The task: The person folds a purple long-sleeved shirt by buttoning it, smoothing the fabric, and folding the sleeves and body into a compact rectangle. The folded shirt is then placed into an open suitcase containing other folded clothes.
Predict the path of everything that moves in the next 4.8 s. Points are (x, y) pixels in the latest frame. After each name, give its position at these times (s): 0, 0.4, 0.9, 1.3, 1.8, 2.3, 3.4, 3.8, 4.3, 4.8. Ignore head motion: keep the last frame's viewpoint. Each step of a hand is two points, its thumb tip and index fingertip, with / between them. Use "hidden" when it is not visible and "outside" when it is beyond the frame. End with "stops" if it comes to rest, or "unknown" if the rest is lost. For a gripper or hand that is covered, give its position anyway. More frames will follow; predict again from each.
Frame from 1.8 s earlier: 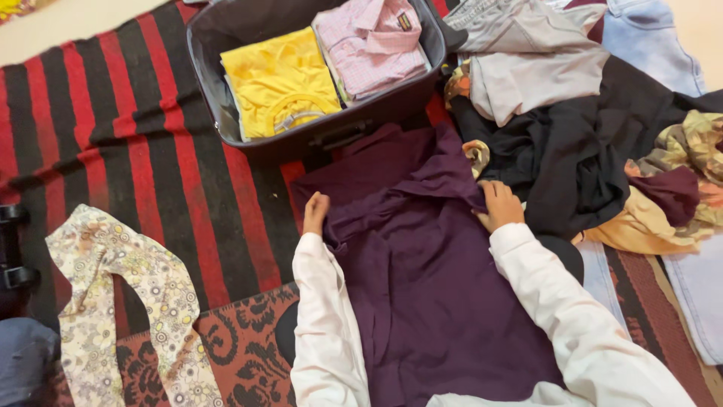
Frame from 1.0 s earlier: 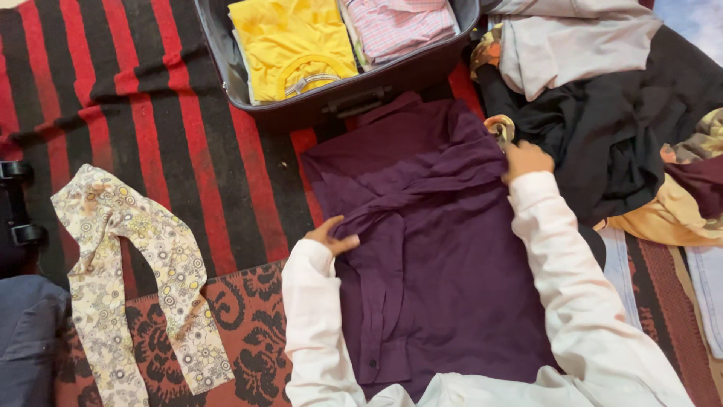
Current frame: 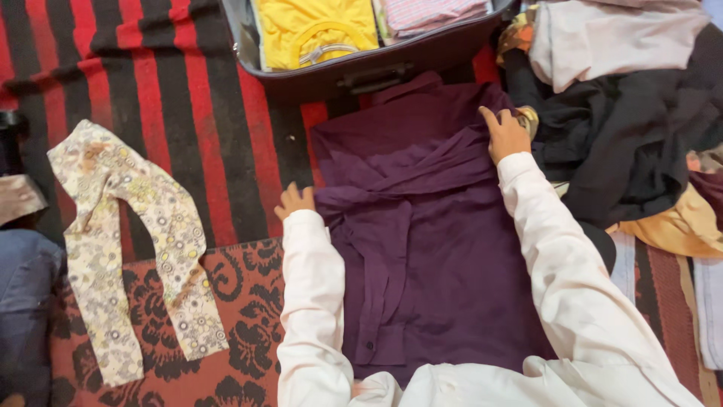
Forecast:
purple long-sleeved shirt: (429, 226) (428, 223) (427, 218) (426, 222) (427, 219) (426, 227) (426, 224) (424, 223) (415, 217) (443, 207)
left hand: (310, 201)/(313, 191) (318, 191)/(323, 182) (302, 192)/(296, 184) (296, 200)/(285, 191) (271, 186)/(265, 181) (254, 167)/(242, 168) (263, 164)/(258, 164) (271, 164)/(253, 169) (266, 153)/(227, 149) (526, 265)/(543, 258)
right hand: (495, 135)/(482, 109) (487, 119)/(483, 115) (481, 122)/(481, 91) (501, 100)/(488, 78) (486, 96)/(488, 77) (458, 155)/(458, 99) (462, 160)/(461, 99) (458, 154)/(453, 97) (430, 161)/(438, 119) (550, 226)/(520, 214)

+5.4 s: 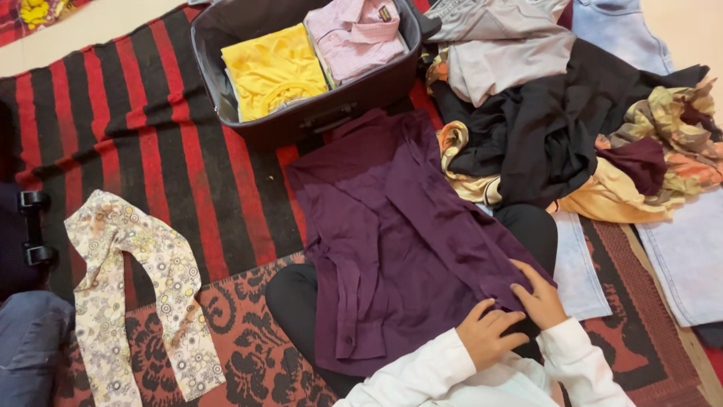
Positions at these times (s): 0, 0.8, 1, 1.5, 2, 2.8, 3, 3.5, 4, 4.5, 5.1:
purple long-sleeved shirt: (401, 243) (392, 242) (388, 242) (396, 239) (399, 230) (415, 228) (420, 227) (423, 237) (411, 239) (415, 252) (419, 252)
left hand: (510, 343)/(521, 339) (353, 310)/(320, 293) (351, 325)/(317, 319) (388, 383)/(370, 356) (321, 197)/(308, 193) (333, 174)/(311, 162) (349, 171)/(331, 156) (365, 178)/(351, 173) (384, 356)/(371, 336) (405, 402)/(372, 341) (390, 376)/(353, 344)
right hand: (515, 290)/(514, 263) (479, 287)/(480, 256) (442, 298)/(437, 273) (342, 325)/(350, 290) (353, 321)/(350, 280) (392, 319)/(384, 294) (403, 312)/(395, 293) (402, 319)/(397, 311) (407, 337)/(401, 317) (418, 352)/(398, 316) (420, 369)/(404, 330)

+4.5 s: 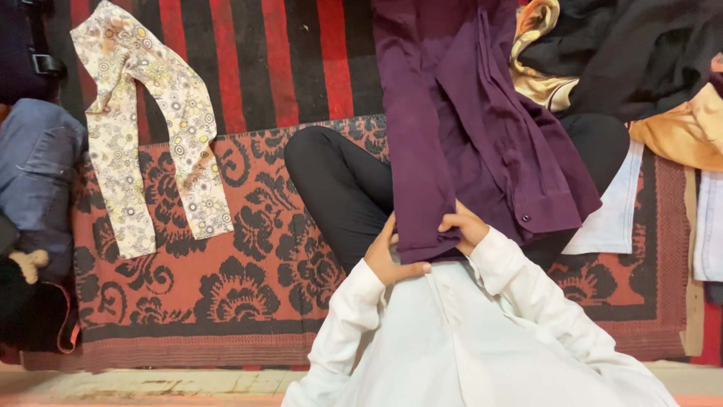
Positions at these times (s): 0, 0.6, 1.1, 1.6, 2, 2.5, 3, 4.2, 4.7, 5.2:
purple long-sleeved shirt: (472, 124) (475, 127) (475, 128) (455, 149) (463, 146) (476, 133) (449, 118) (459, 131) (453, 135) (438, 138)
yellow-orange floral cloth: (531, 51) (531, 51) (531, 51) (531, 51) (531, 51) (531, 51) (531, 51) (497, 44) (475, 58) (483, 55)
left hand: (427, 266)/(403, 207) (417, 242)/(384, 206) (404, 226)/(387, 210) (412, 181)/(407, 168) (468, 99)/(467, 90) (497, 50)/(487, 40) (521, 39)/(491, 29) (465, 18)/(456, 27) (441, 26)/(421, 32) (460, 132)/(434, 87)
right hand: (444, 227)/(428, 192) (439, 243)/(429, 207) (519, 192)/(525, 176) (519, 211)/(552, 201) (532, 218)/(558, 200) (536, 213)/(554, 208) (531, 225)/(540, 216) (489, 250)/(479, 238) (494, 269)/(484, 255) (465, 270)/(449, 253)

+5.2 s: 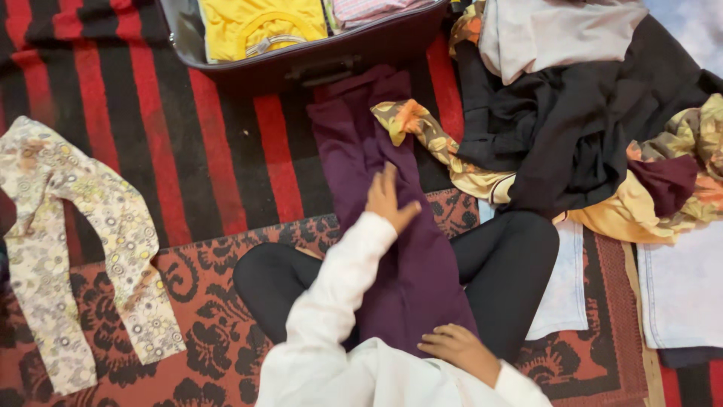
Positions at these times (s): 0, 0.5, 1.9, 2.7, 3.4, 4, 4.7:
purple long-sleeved shirt: (395, 220) (399, 216) (415, 208) (406, 226) (408, 244) (406, 238) (410, 235)
yellow-orange floral cloth: (429, 136) (443, 130) (459, 132) stops
left hand: (417, 208)/(387, 167) (439, 306)/(427, 262) (437, 136)/(435, 131) (375, 267)/(362, 228) (400, 359)/(393, 326) (419, 379)/(401, 332) (386, 354)/(403, 331)
right hand: (435, 361)/(418, 344) (435, 169)/(436, 155) (437, 236)/(461, 190) (454, 323)/(466, 282) (456, 380)/(450, 345) (425, 302)/(419, 264) (436, 333)/(427, 299)

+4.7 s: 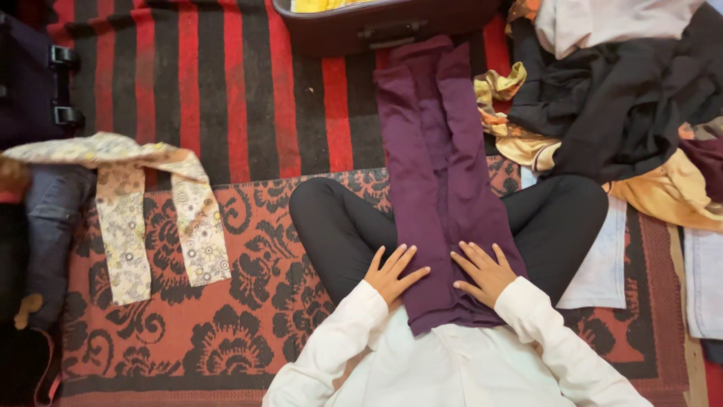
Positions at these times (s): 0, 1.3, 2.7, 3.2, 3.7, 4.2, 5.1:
purple long-sleeved shirt: (443, 187) (444, 188) (435, 126) (429, 122) (434, 123) (439, 120) (439, 148)
left hand: (408, 293)/(428, 268) (405, 278)/(423, 257) (400, 135)/(389, 136) (411, 175)/(374, 157) (413, 196)/(401, 155) (399, 198)/(404, 169) (404, 222)/(406, 203)
right hand: (458, 285)/(452, 253) (531, 264)/(513, 246) (472, 153)/(479, 131) (481, 177)/(482, 143) (488, 170)/(518, 130) (487, 197)/(495, 161) (507, 212)/(514, 186)

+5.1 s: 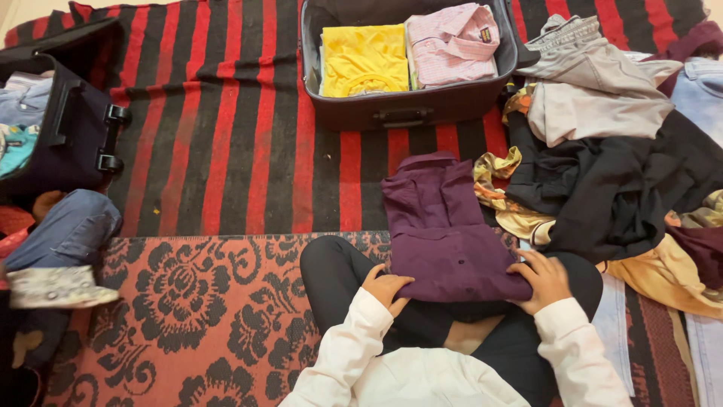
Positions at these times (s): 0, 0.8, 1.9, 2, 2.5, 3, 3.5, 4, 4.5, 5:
purple long-sleeved shirt: (443, 232) (446, 234) (438, 188) (437, 190) (426, 198) (426, 201) (424, 198) (437, 179) (430, 199) (430, 201)
left hand: (408, 298)/(411, 279) (404, 306)/(406, 281) (401, 204)/(392, 216) (401, 204)/(392, 214) (393, 210)/(370, 213) (414, 205)/(390, 188) (406, 193)/(379, 183) (433, 182)/(414, 167) (433, 258)/(447, 237) (431, 241)/(400, 201)
right hand: (508, 298)/(513, 273) (524, 283)/(504, 263) (472, 209)/(479, 201) (472, 208)/(481, 200) (468, 214)/(483, 205) (435, 203)/(450, 179) (433, 197)/(447, 172) (470, 165)/(453, 175) (499, 188)/(465, 197) (446, 207)/(465, 197)

